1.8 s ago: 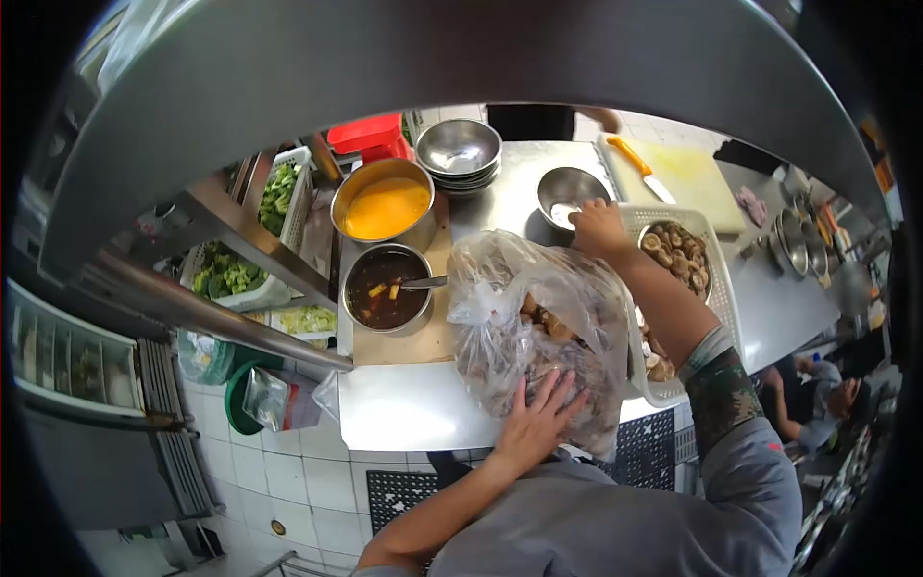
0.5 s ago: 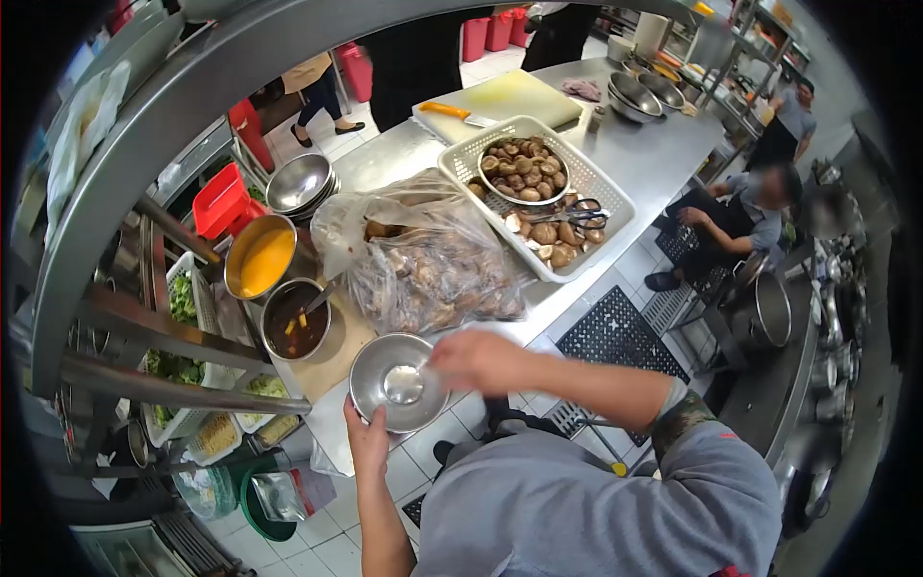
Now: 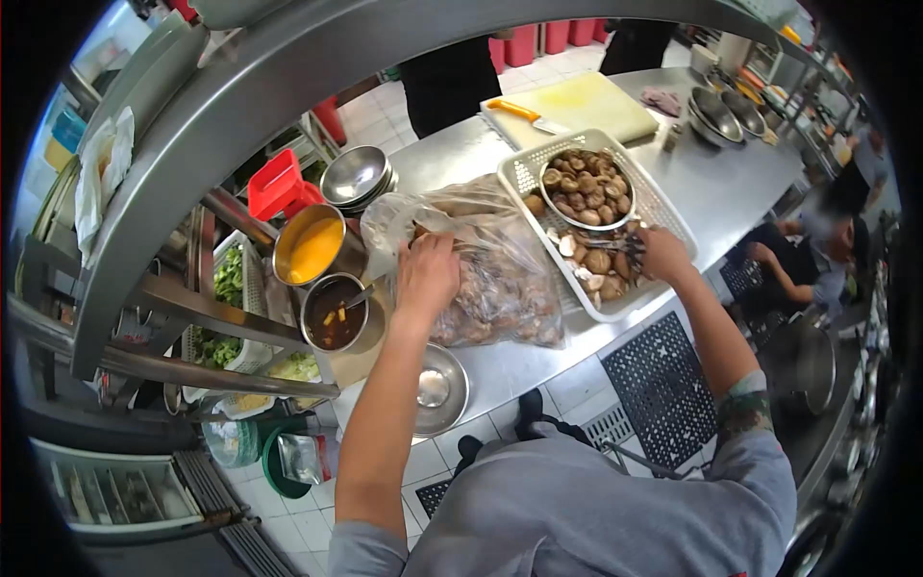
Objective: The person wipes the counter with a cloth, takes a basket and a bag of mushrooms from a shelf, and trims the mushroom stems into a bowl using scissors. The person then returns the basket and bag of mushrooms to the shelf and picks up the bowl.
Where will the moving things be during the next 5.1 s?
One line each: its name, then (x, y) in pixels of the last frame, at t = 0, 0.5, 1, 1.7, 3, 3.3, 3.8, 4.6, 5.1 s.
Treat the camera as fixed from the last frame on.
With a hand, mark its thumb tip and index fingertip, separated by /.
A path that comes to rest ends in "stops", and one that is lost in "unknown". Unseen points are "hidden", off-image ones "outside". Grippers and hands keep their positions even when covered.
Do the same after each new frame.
black-handled scissors: (620, 244) (628, 239) (649, 231) (644, 239) outside outside outside outside outside
brown shiitake mushroom: hidden hidden hidden (448, 298) (405, 519) (423, 547) outside outside outside
left hand: (456, 265)/(453, 245) (466, 276)/(465, 270) (553, 229)/(551, 215) (454, 314)/(443, 293) (402, 523)/(413, 497) (416, 546)/(428, 534) outside outside outside
right hand: (649, 256)/(643, 243) (645, 267)/(643, 249) (651, 260)/(649, 245) (642, 259)/(647, 243) outside outside outside outside outside

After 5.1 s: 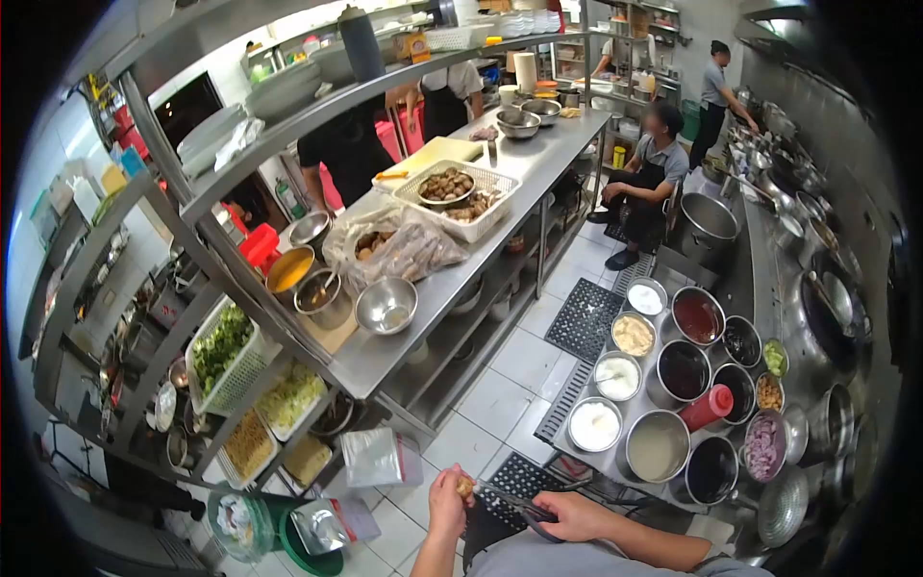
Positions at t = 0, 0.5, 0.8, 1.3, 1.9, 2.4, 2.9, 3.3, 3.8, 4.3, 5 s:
black-handled scissors: (516, 502) (481, 466) (467, 464) (453, 462) (448, 459) (436, 450) (429, 461) (431, 455) (434, 454) (437, 455) (452, 429)
brown shiitake mushroom: (464, 486) (415, 457) (405, 429) (387, 374) (401, 447) (372, 437) (370, 438) (363, 439) (360, 439) (363, 442) (395, 421)
left hand: (455, 467)/(464, 477) (414, 442)/(418, 443) (396, 408)/(398, 411) (402, 370)/(399, 372) (412, 445)/(407, 445) (385, 434)/(381, 435) (382, 436)/(378, 438) (375, 436)/(371, 438) (373, 437)/(368, 439) (375, 438)/(370, 441) (394, 400)/(400, 409)
right hand: (531, 529)/(534, 513) (472, 498)/(498, 482) (453, 493)/(482, 482) (437, 488)/(466, 481) (435, 483)/(464, 478) (430, 474)/(455, 461) (426, 482)/(449, 472) (426, 477)/(449, 465) (428, 477)/(452, 464) (431, 476)/(454, 464) (441, 447)/(469, 443)

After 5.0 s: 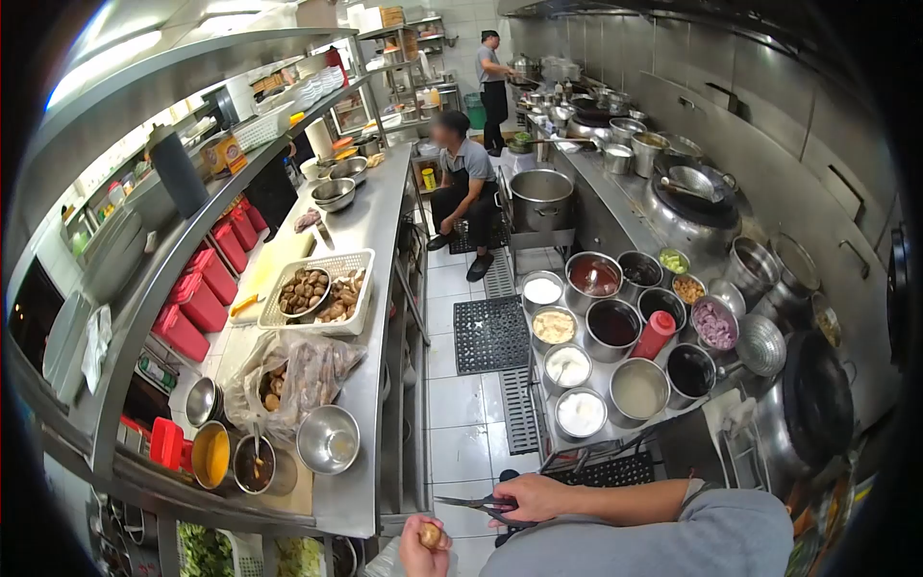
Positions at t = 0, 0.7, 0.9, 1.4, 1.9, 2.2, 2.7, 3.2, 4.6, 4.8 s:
black-handled scissors: (485, 505) (399, 407) (394, 429) (359, 438) (353, 443) (356, 439) (346, 439) (342, 381) hidden hidden
brown shiitake mushroom: (430, 535) (353, 434) (339, 440) (326, 445) (324, 448) (318, 458) (312, 462) (307, 412) hidden hidden
left hand: (413, 519)/(425, 523) (339, 438)/(338, 425) (328, 445)/(329, 437) (314, 449)/(319, 442) (312, 451)/(320, 445) (307, 458)/(315, 454) (305, 460)/(308, 453) (301, 413)/(303, 406) (294, 408)/(287, 409) (284, 399)/(276, 399)
right hand: (492, 524)/(506, 504) (418, 425)/(433, 403) (405, 445)/(419, 427) (373, 455)/(379, 430) (362, 458)/(375, 439) (349, 450)/(374, 454) (337, 450)/(356, 452) (337, 393)/(350, 399) (331, 295)/(332, 296) (319, 298)/(322, 295)

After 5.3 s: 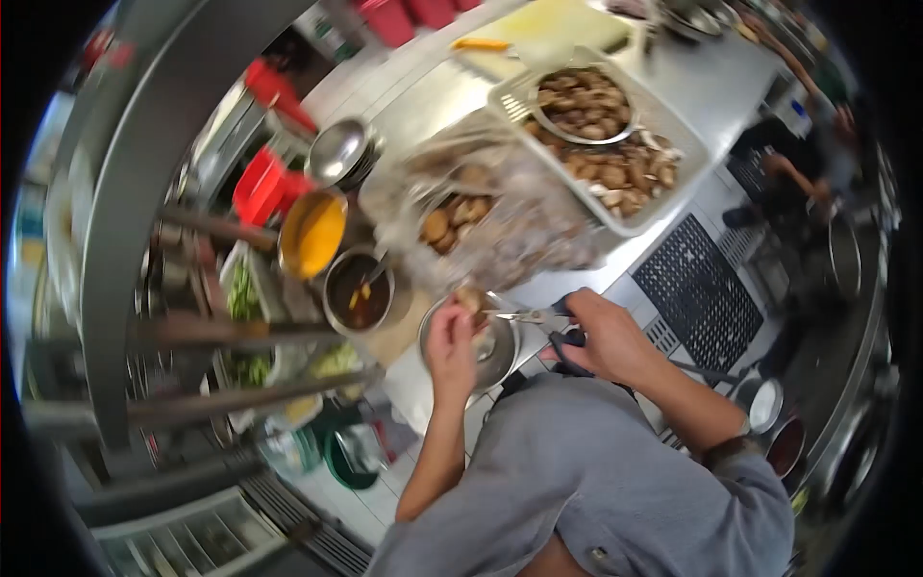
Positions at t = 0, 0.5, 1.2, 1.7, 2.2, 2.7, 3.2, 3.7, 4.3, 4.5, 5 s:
black-handled scissors: (538, 317) (488, 367) (505, 394) (592, 328) (699, 241) (668, 262) (529, 305) (498, 364) (531, 367) (550, 342) (663, 269)
brown shiitake mushroom: (466, 301) (444, 353) (454, 362) (542, 286) hidden hidden hidden hidden hidden hidden hidden
brown shiitake mushroom: hidden hidden hidden hidden hidden (454, 224) (468, 311) (455, 361) (465, 352) (492, 324) (607, 213)
left hand: (466, 318)/(460, 307) (441, 368)/(431, 342) (443, 368)/(443, 346) (531, 293)/(526, 266) (581, 171)/(564, 153) (450, 245)/(447, 229) (474, 333)/(458, 316) (449, 371)/(441, 356) (454, 358)/(448, 339) (480, 332)/(472, 310) (597, 212)/(590, 195)
right hand: (549, 355)/(571, 315) (498, 395)/(517, 367) (492, 424)/(519, 409) (579, 356)/(597, 350) (702, 264)/(708, 274) (670, 288)/(675, 281) (549, 342)/(566, 298) (506, 393)/(531, 365) (526, 400)/(539, 377) (544, 375)/(557, 358) (662, 294)/(674, 300)

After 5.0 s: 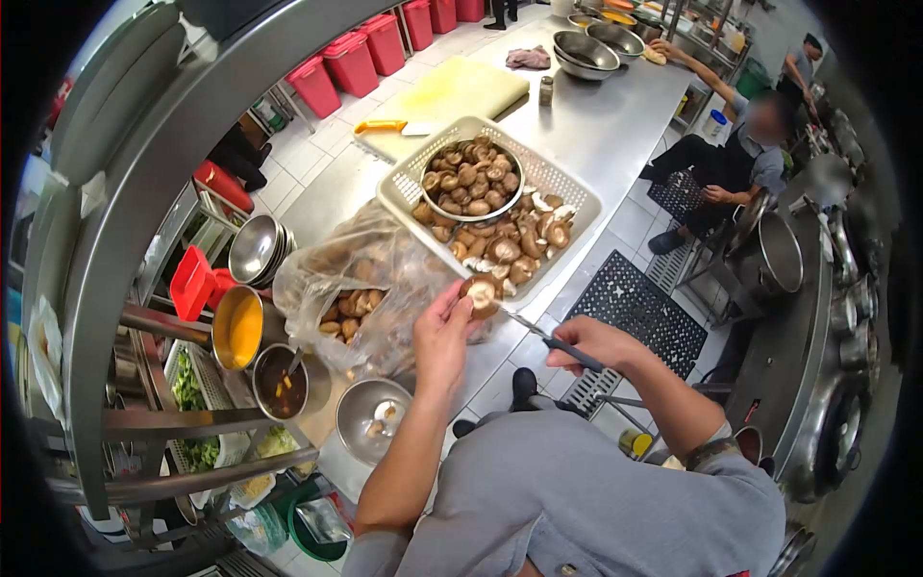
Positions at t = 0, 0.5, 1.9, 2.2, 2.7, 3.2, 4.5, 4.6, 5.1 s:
black-handled scissors: (545, 338) (581, 293) (407, 435) (414, 437) (413, 424) (379, 412) (511, 350) (526, 334) (578, 286)
brown shiitake mushroom: hidden hidden (371, 436) (375, 439) (370, 435) (354, 450) (457, 330) (475, 313) (507, 242)
left hand: (467, 298)/(464, 280) (350, 306)/(343, 301) (368, 444)/(367, 432) (369, 445)/(370, 434) (364, 441)/(361, 430) (349, 456)/(345, 446) (446, 336)/(440, 314) (466, 319)/(460, 297) (501, 239)/(495, 231)
right hand: (543, 363)/(562, 363) (588, 319)/(587, 324) (421, 455)/(429, 426) (421, 459)/(443, 440) (417, 459)/(437, 427) (387, 438)/(405, 417) (514, 390)/(527, 368) (531, 375)/(534, 354) (578, 302)/(591, 312)

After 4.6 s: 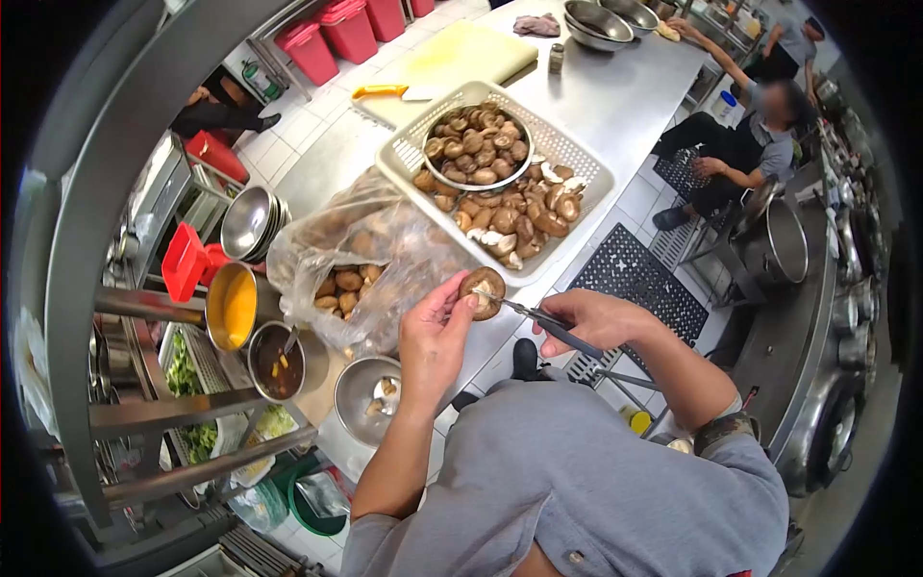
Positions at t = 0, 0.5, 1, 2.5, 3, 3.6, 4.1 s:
black-handled scissors: (535, 316) (591, 266) (557, 234) (460, 370) (402, 397) (406, 429) (455, 386)
brown shiitake mushroom: (482, 293) (517, 215) hidden hidden hidden hidden hidden
brown shiitake mushroom: hidden hidden hidden (371, 277) (360, 397) (375, 428) (394, 360)
left hand: (472, 299)/(466, 275) (511, 213)/(504, 203) (339, 311)/(337, 300) (368, 279)/(371, 267) (341, 396)/(351, 391) (358, 426)/(364, 425) (377, 369)/(376, 352)
right hand: (540, 360)/(543, 336) (591, 283)/(602, 293) (560, 259)/(583, 246) (458, 403)/(492, 388) (422, 423)/(433, 395) (409, 457)/(438, 438) (460, 425)/(474, 400)

